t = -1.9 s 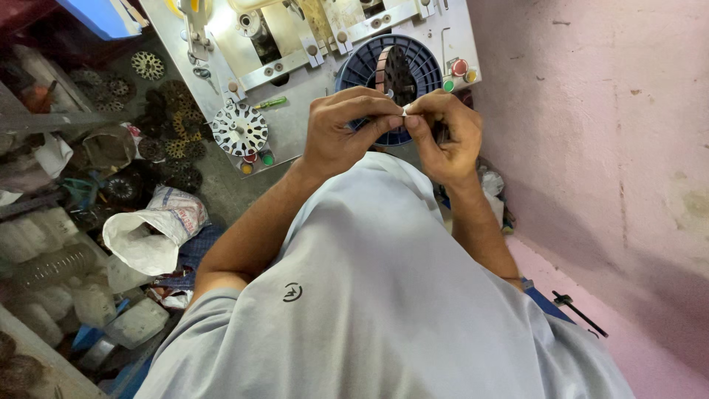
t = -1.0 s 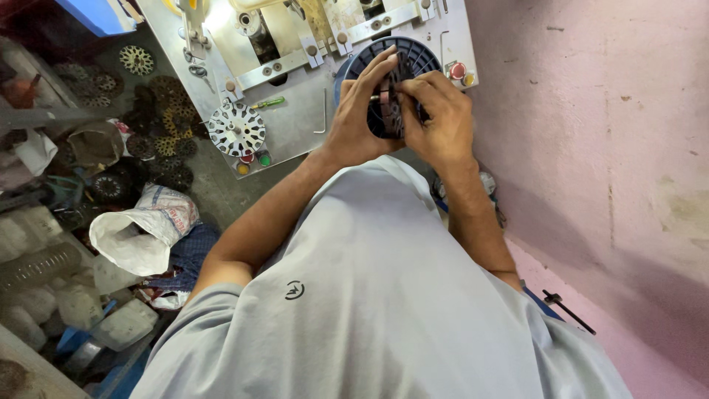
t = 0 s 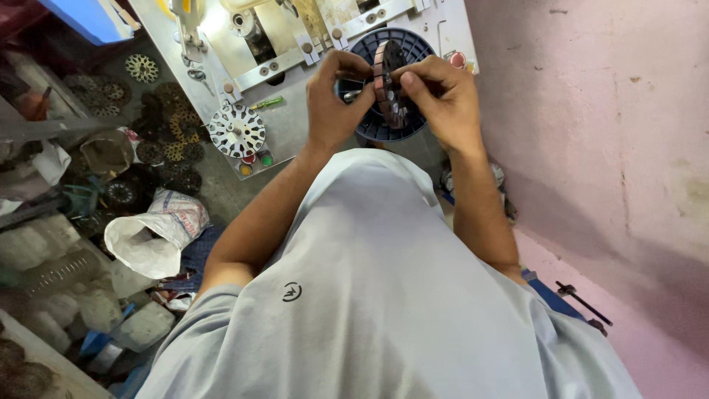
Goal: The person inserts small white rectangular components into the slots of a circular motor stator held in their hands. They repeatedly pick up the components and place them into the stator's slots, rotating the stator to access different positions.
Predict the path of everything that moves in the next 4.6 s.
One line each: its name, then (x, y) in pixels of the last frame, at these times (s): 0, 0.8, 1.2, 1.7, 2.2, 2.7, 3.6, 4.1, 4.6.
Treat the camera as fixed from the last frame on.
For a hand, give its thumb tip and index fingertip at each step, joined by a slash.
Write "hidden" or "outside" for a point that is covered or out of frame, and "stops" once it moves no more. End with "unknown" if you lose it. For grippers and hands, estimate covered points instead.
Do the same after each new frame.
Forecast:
dark slotted motor stator with copper-coloured rim: (389, 84) (406, 80) (406, 80) (406, 80) (406, 80) (414, 91) (401, 94) (394, 80) (383, 57)
bunch of small white paper pieces: hidden (436, 143) (479, 146) hidden hidden hidden hidden (429, 134) hidden
small white paper insert: hidden hidden (457, 117) (443, 123) (409, 108) (414, 74) (398, 80) hidden hidden
left hand: (373, 81)/(363, 68) (450, 144)/(452, 137) (455, 122)/(452, 109) (435, 129)/(437, 122) (404, 122)/(401, 113) (415, 142)/(407, 48) (425, 131)/(390, 57) (418, 129)/(414, 124) (402, 102)/(389, 101)
right hand: (404, 76)/(399, 75) (458, 101)/(425, 117) (460, 122)/(462, 120) (443, 129)/(452, 125) (413, 108)/(417, 95) (422, 72)/(421, 72) (407, 88)/(407, 78) (482, 67)/(405, 58) (449, 88)/(436, 88)

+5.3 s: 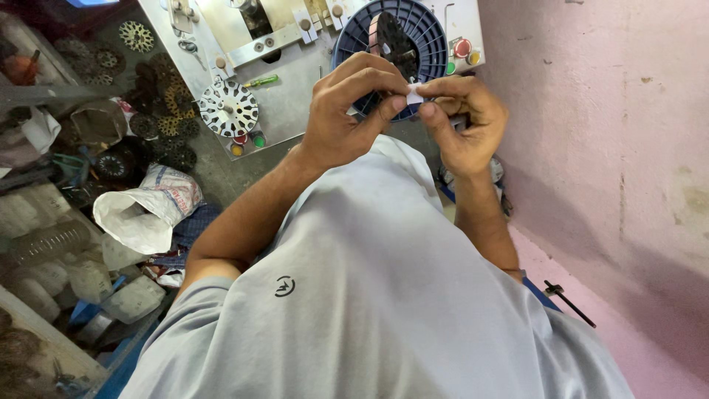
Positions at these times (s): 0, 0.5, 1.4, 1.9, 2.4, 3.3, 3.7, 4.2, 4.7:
dark slotted motor stator with copper-coloured rim: (392, 47) (392, 47) (396, 74) (393, 63) (388, 39) (388, 39) (388, 39) (396, 67) (393, 67)
small white paper insert: (414, 94) (404, 95) (399, 64) (395, 54) hidden hidden hidden hidden hidden
small white paper insert: hidden hidden hidden hidden hidden (402, 80) (397, 94) (406, 42) (392, 65)
left hand: (407, 98)/(404, 86) (396, 104)/(392, 102) (424, 117)/(393, 33) (378, 67)/(376, 52) (396, 89)/(391, 72) (393, 79)/(391, 71) (384, 98)/(386, 96) (422, 113)/outside (418, 111)/(385, 41)
right hand: (423, 103)/(430, 90) (406, 96)/(412, 73) (398, 69)/(400, 53) (406, 54)/(408, 48) (482, 11)/(419, 29) (412, 85)/(417, 75) (400, 95)/(404, 92) (412, 50)/(417, 34) (397, 74)/(397, 59)

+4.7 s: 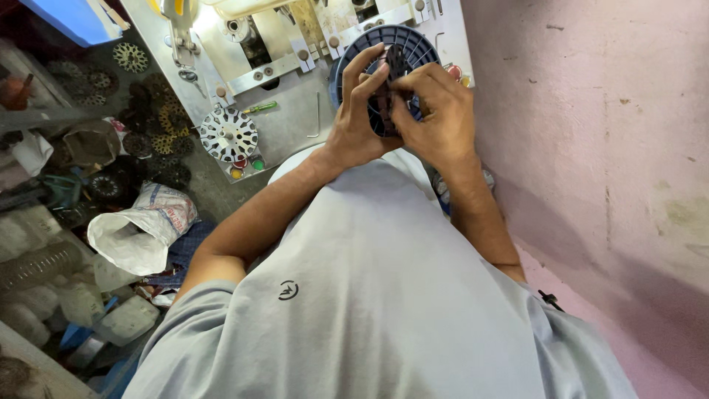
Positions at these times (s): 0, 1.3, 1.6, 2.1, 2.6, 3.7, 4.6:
dark slotted motor stator with copper-coloured rim: (393, 89) (402, 57) (402, 57) (402, 57) (402, 57) (402, 57) (406, 80)
small white paper insert: hidden hidden hidden (419, 123) (398, 125) (396, 118) (403, 83)
left hand: (414, 128)/(385, 66) (423, 127)/(424, 120) (427, 134)/(430, 125) (409, 119)/(404, 116) (391, 119)/(386, 102) (388, 125)/(386, 125) (405, 129)/(390, 50)
right hand: (396, 95)/(396, 82) (470, 62)/(411, 63) (467, 76)/(412, 80) (456, 103)/(443, 97) (404, 135)/(410, 129) (399, 123)/(401, 105) (407, 86)/(407, 75)

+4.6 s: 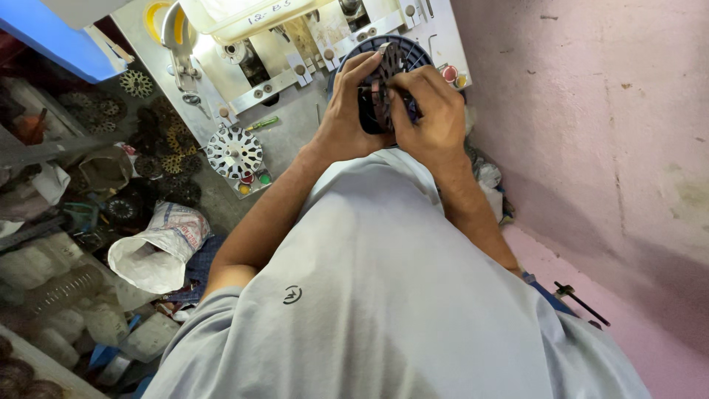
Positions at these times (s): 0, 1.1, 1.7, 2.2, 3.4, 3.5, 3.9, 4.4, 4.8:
dark slotted motor stator with copper-coloured rim: (389, 89) (389, 67) stops
bunch of small white paper pieces: hidden (422, 127) (415, 140) (417, 145) hidden hidden hidden hidden hidden
small white paper insert: hidden hidden hidden (395, 118) (399, 123) (394, 125) (388, 88) (389, 88) (384, 98)
left hand: (399, 132)/(375, 57) (408, 148)/(409, 116) (411, 148)/(411, 144) (388, 108)/(391, 100) (391, 130)/(388, 127) (385, 126)/(385, 127) (379, 93)/(378, 89) (387, 92)/(382, 79) (376, 98)/(378, 97)
right hand: (396, 90)/(394, 80) (455, 64)/(397, 79) (435, 82)/(390, 100) (425, 106)/(399, 108) (400, 128)/(404, 123) (395, 128)/(399, 125) (399, 86)/(401, 81) (395, 86)/(398, 79) (388, 96)/(394, 94)

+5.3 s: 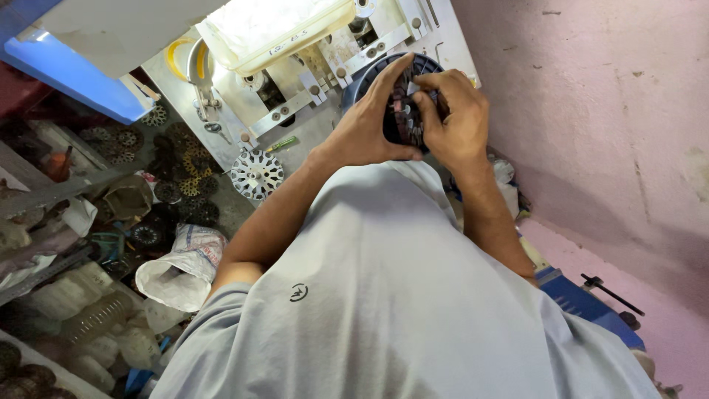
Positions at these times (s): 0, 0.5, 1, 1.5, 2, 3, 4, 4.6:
bunch of small white paper pieces: hidden hidden hidden (440, 138) hidden hidden hidden (469, 113)
small white paper insert: (412, 88) (410, 105) hidden hidden hidden hidden hidden hidden
small white paper insert: hidden hidden hidden hidden (416, 119) (420, 98) (410, 94) hidden
left hand: (422, 158)/(409, 53) (425, 143)/(406, 74) (433, 155)/(422, 91) (427, 130)/(430, 122) (406, 108)/(412, 87) (405, 112)/(402, 96) (389, 100)/(394, 91) (429, 153)/(427, 139)
right hand: (418, 92)/(419, 78) (416, 123)/(421, 87) (459, 75)/(431, 82) (477, 73)/(422, 90) (423, 118)/(430, 114) (426, 104)/(428, 89) (416, 92)/(417, 85) (499, 63)/(450, 68)

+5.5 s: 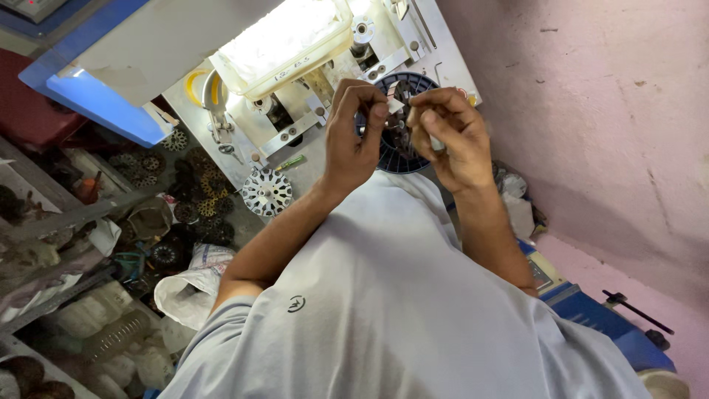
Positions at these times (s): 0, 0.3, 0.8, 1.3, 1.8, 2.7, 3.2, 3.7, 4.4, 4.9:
dark slotted motor stator with copper-coloured rim: (400, 120) (400, 120) (400, 120) (396, 126) (395, 125) (393, 137) (413, 201) (355, 253) (344, 243) hidden
dark grey motor stator with shaft: hidden hidden hidden hidden hidden (416, 214) (416, 214) (416, 214) (344, 199) (361, 222)
small white paper insert: (394, 105) (403, 120) (393, 136) (398, 107) (394, 120) hidden hidden hidden hidden hidden
left hand: (386, 102)/(382, 102) (395, 122)/(391, 116) (387, 142)/(388, 138) (416, 171)/(392, 85) (423, 161)/(384, 98) (414, 178)/(383, 103) (428, 236)/(407, 177) (358, 240)/(344, 222) (336, 200)/(341, 210) (346, 243)/(340, 251)
right hand: (426, 108)/(414, 98) (411, 121)/(417, 114) (396, 136)/(401, 132) (405, 110)/(407, 102) (402, 123)/(403, 112) (440, 286)/(431, 286) (377, 236)/(381, 235) (349, 251)/(348, 261) (345, 259)/(342, 263) (383, 241)/(379, 232)

